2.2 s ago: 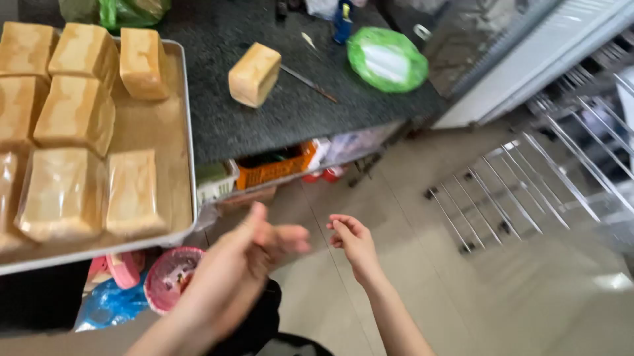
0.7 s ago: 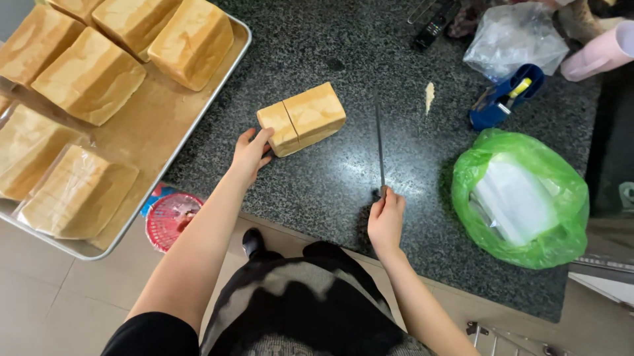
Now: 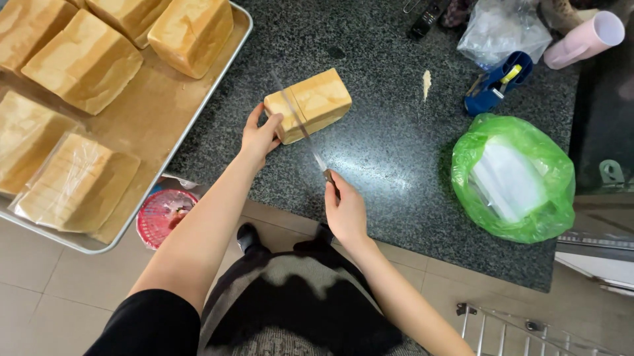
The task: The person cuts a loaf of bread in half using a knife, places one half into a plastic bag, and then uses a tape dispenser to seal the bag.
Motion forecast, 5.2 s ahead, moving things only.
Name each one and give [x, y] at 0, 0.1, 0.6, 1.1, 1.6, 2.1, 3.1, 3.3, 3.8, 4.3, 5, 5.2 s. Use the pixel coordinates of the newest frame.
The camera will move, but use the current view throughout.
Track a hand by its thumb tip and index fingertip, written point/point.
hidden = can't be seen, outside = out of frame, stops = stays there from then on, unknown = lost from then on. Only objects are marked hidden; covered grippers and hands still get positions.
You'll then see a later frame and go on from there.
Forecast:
long bread knife: [310, 143] [308, 144] [302, 156] [281, 136] [291, 161] [278, 129] [280, 136] [279, 135] [279, 134] [287, 157] [287, 144] [288, 134]
right hand: [328, 184]/[330, 171] [330, 188]/[333, 174] [330, 211]/[337, 194] [316, 179]/[320, 168] [328, 205]/[329, 190] [315, 176]/[311, 160] [309, 171]/[306, 154] [308, 166]/[306, 150] [307, 165]/[305, 149] [321, 195]/[319, 178] [319, 185]/[316, 168] [309, 162]/[305, 147]

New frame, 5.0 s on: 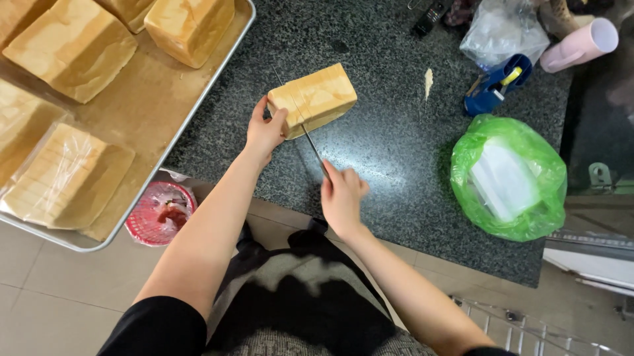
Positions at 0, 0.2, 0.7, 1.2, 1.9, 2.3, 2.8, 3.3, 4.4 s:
long bread knife: [306, 134] [302, 124] [306, 132] [320, 154] [314, 154] [301, 125] [301, 124] [307, 142] [306, 139]
left hand: [285, 108]/[267, 98] [285, 108]/[265, 97] [287, 108]/[265, 98] [298, 139]/[264, 91] [294, 131]/[265, 92] stops
right hand: [323, 177]/[321, 160] [313, 153]/[310, 138] [321, 171]/[318, 154] [334, 195]/[334, 176] [331, 203]/[330, 185] [314, 160]/[313, 145] [312, 163]/[312, 146] [324, 186]/[323, 169] [322, 182]/[322, 166]

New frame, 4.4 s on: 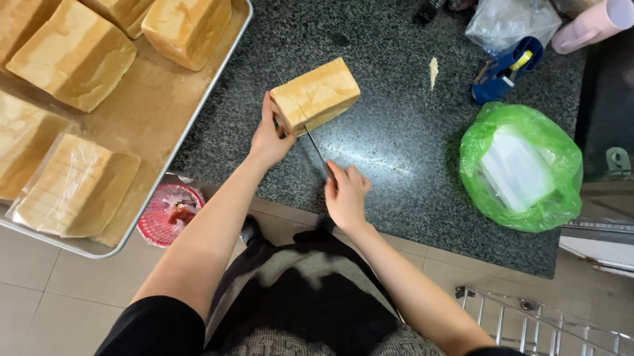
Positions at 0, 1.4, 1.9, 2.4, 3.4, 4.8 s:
long bread knife: [309, 135] [317, 148] [306, 127] [304, 126] [311, 140] [327, 144]
left hand: [294, 132]/[264, 93] [295, 132]/[265, 94] [293, 131]/[265, 94] [292, 131]/[265, 93] [289, 124]/[256, 92] [297, 136]/[277, 106]
right hand: [327, 179]/[326, 163] [336, 192]/[334, 174] [321, 163]/[319, 143] [313, 157]/[311, 136] [322, 163]/[319, 137] [344, 189]/[342, 170]

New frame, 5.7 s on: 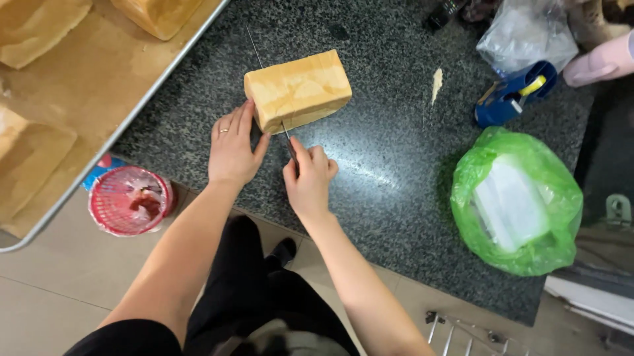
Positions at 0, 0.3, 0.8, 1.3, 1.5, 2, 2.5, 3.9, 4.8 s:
long bread knife: [283, 124] [296, 157] [285, 122] [284, 127] [284, 123] [285, 126] [296, 159] [288, 136] [295, 158]
right hand: [290, 162]/[290, 138] [309, 205]/[308, 185] [292, 154]/[290, 132] [300, 172]/[296, 154] [293, 155]/[290, 135] [298, 172]/[296, 152] [312, 208]/[310, 188] [300, 181]/[300, 163] [309, 204]/[307, 185]

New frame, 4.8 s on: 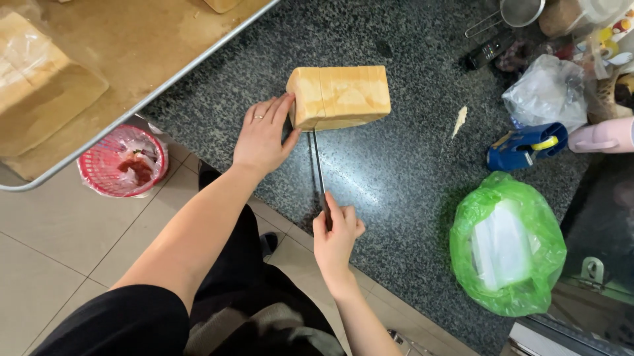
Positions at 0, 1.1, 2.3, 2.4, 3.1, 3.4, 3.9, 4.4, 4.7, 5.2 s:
long bread knife: [319, 164] [313, 132] [323, 148] [324, 150] [325, 162] [322, 145] [310, 87] [319, 160] [318, 157] [309, 84]
left hand: [300, 130]/[292, 92] [299, 130]/[291, 92] [316, 91]/[296, 64] [315, 91]/[296, 64] [310, 90]/[296, 66] [311, 90]/[298, 69] [309, 90]/[298, 66] [306, 90]/[292, 69] [304, 85]/[293, 69] [305, 84]/[294, 67]
right hand: [322, 212]/[325, 193] [314, 155]/[317, 137] [329, 220]/[336, 197] [330, 222]/[337, 198] [332, 230]/[337, 206] [327, 214]/[334, 188] [316, 149]/[320, 122] [323, 227]/[329, 199] [320, 224]/[326, 197] [315, 147]/[319, 119]

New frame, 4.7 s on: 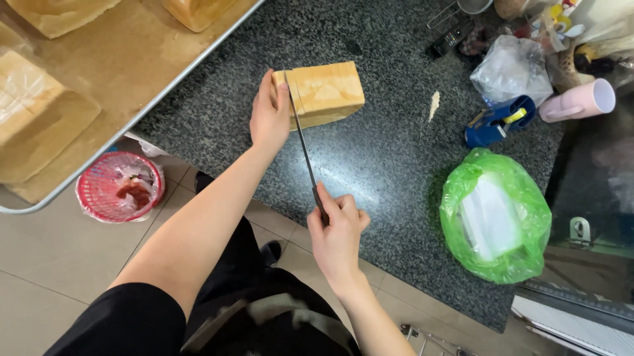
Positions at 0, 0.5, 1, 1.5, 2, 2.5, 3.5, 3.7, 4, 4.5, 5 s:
loaf of bread: [320, 95] [320, 93] [320, 95] [320, 94] [318, 98] [319, 101] [311, 102] stops
long bread knife: [304, 147] [287, 82] [301, 137] [287, 92] [288, 107] [297, 133] [288, 117] [285, 110] [298, 150] [286, 118] [290, 138]
left hand: [283, 84]/[271, 71] [284, 83]/[271, 70] [281, 80]/[271, 72] [281, 80]/[272, 72] [280, 80]/[271, 74] [281, 86]/[271, 73] [279, 130]/[269, 81] [279, 131]/[268, 81] [280, 133]/[270, 81] [280, 132]/[270, 84] [280, 138]/[268, 85]
right hand: [315, 210]/[317, 184] [300, 140]/[300, 113] [314, 198]/[317, 172] [299, 151]/[300, 124] [302, 168]/[304, 144] [306, 199]/[310, 174] [299, 182]/[302, 158] [298, 168]/[300, 143] [311, 210]/[313, 184] [296, 163]/[297, 141] [300, 195]/[302, 174]

